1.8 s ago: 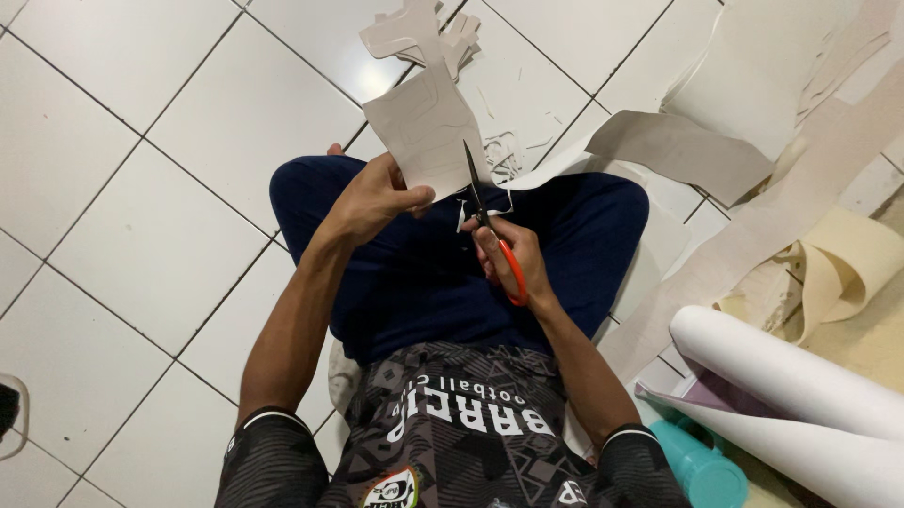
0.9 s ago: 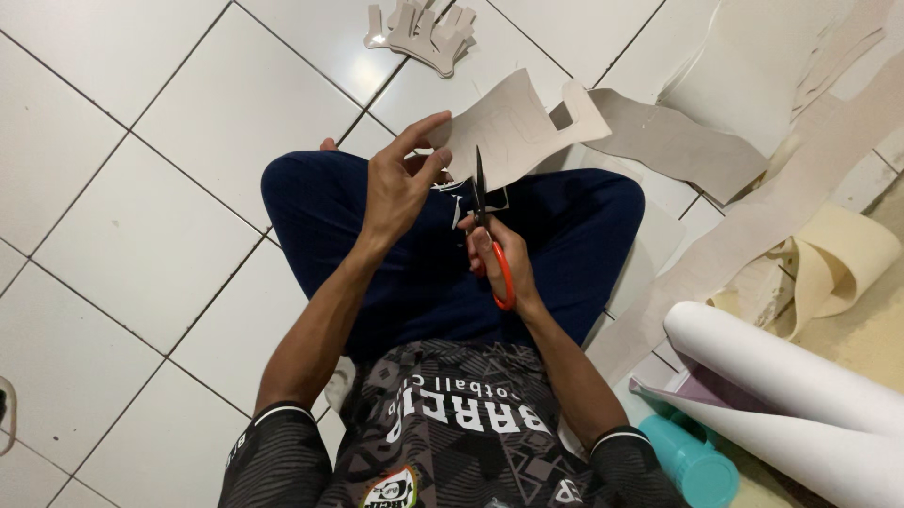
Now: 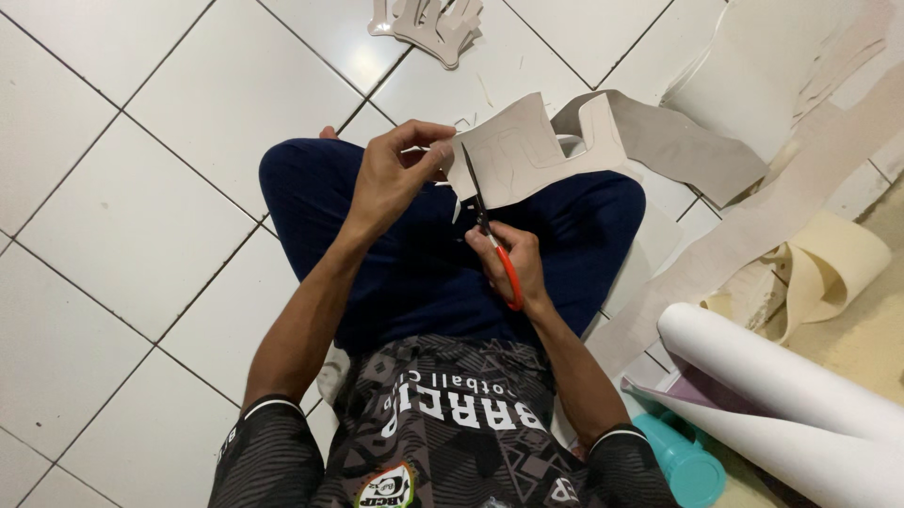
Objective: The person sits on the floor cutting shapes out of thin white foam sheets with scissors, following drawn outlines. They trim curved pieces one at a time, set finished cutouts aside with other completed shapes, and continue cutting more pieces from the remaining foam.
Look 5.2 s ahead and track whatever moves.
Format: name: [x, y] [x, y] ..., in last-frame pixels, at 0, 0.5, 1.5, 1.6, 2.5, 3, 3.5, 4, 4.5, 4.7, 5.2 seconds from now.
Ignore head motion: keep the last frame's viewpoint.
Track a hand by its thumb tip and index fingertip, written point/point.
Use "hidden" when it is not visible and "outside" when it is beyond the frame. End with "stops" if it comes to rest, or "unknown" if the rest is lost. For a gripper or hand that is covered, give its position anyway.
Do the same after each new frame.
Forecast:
orange-handled scissors: [486, 229] [497, 229] [486, 230] [486, 228] [485, 241] [492, 240] [487, 246] [477, 229] [471, 232] [464, 242] [465, 219]
long wavy foam strip: [650, 134] [657, 140] [624, 124] [623, 125] [614, 123] [616, 124] [611, 121] [611, 122] [597, 120] [593, 116] [582, 119]
left hand: [449, 146]/[453, 133] [460, 173]/[463, 160] [462, 165]/[462, 132] [461, 166]/[461, 133] [457, 168]/[433, 116] [449, 171]/[457, 152] [442, 177]/[447, 159] [452, 185]/[450, 168] [425, 175]/[427, 163] [392, 151]/[399, 149] [377, 156]/[386, 155]
right hand: [471, 234]/[471, 243] [480, 229]/[470, 237] [476, 236]/[464, 240] [474, 235]/[462, 231] [469, 243]/[465, 253] [468, 232]/[458, 223] [471, 230]/[460, 240] [469, 227]/[459, 249] [459, 229]/[453, 250] [448, 237]/[434, 242] [455, 224]/[455, 242]

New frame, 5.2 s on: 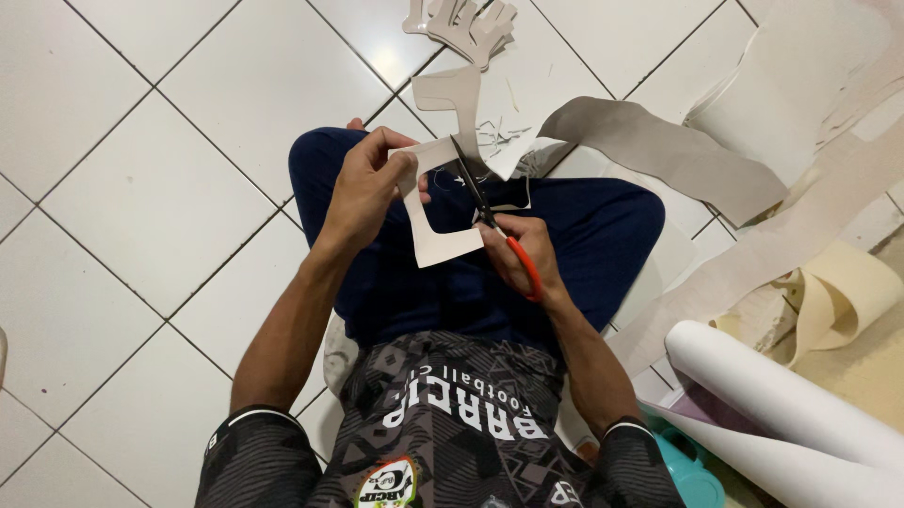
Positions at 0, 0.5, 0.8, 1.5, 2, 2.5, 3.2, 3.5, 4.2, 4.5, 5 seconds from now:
orange-handled scissors: [490, 222] [574, 190] [570, 196] [517, 218] [560, 195] [546, 226] [509, 268] [506, 266] [516, 243] [513, 252] [526, 245]
long wavy foam strip: [621, 131] [598, 116] stops
U-shaped white foam cutout: [415, 212] [485, 190] [494, 192] [437, 153] [474, 173] [503, 169] [506, 141] [500, 145] [486, 124] [492, 137] [503, 95]
left hand: [411, 152]/[419, 152] [465, 169]/[491, 182] [493, 196]/[495, 189] [475, 174]/[463, 132] [495, 219]/[479, 211] [488, 192]/[498, 178] [477, 179]/[489, 168] [478, 184]/[488, 172] [479, 156]/[473, 132] [454, 146]/[437, 130] [505, 98]/[493, 70]
right hand: [481, 225]/[478, 243] [522, 196]/[541, 185] [521, 208]/[541, 196] [490, 224]/[506, 204] [520, 200]/[542, 192] [507, 229]/[529, 207] [532, 271]/[485, 284] [527, 267]/[485, 282] [507, 253]/[500, 256] [510, 248]/[498, 265] [520, 242]/[506, 258]

